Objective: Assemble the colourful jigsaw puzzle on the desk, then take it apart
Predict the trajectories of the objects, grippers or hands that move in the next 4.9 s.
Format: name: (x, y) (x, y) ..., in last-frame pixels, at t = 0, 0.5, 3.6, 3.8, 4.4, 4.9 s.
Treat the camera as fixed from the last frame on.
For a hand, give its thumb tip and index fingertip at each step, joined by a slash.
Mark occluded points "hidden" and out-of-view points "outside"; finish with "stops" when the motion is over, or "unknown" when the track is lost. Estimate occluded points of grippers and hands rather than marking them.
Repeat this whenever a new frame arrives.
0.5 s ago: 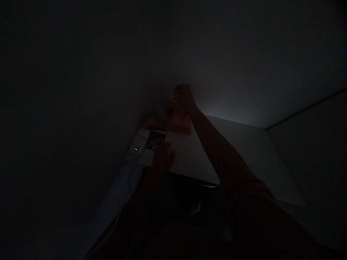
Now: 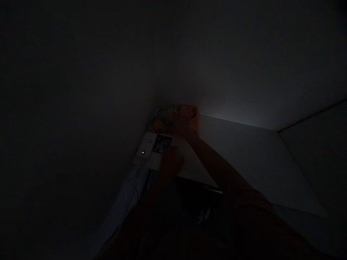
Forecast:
clear bag for blue and orange puzzle pieces: (160, 121) (163, 119) (225, 157) (224, 156) (225, 154) (227, 151)
orange tissue pack: (188, 118) (188, 118) (170, 124) (176, 125) stops
left hand: (181, 157)/(178, 148) (182, 156)/(178, 148) (187, 144)/(191, 130) (220, 170)/(212, 147) (213, 151)/(208, 149) (217, 144)/(215, 146)
right hand: (162, 124)/(172, 116) (167, 100)/(166, 99) (254, 161)/(254, 163) (253, 161)/(251, 163) (246, 162)/(246, 158) (242, 159)/(243, 157)

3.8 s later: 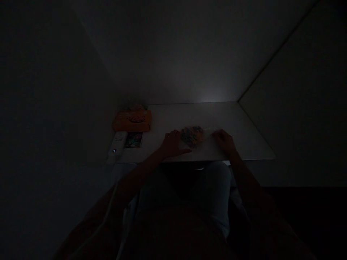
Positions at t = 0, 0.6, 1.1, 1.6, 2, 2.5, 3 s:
clear bag for blue and orange puzzle pieces: (193, 136) (194, 134) (195, 131) (190, 115) (186, 119) (184, 112) (184, 99)
left hand: (189, 148)/(180, 131) (182, 134)/(179, 134) (183, 127)/(182, 129) (187, 101)/(187, 103) (184, 109)/(182, 110) (187, 96)/(186, 96) (189, 85)/(186, 85)
right hand: (213, 134)/(215, 136) (211, 135)/(211, 132) stops

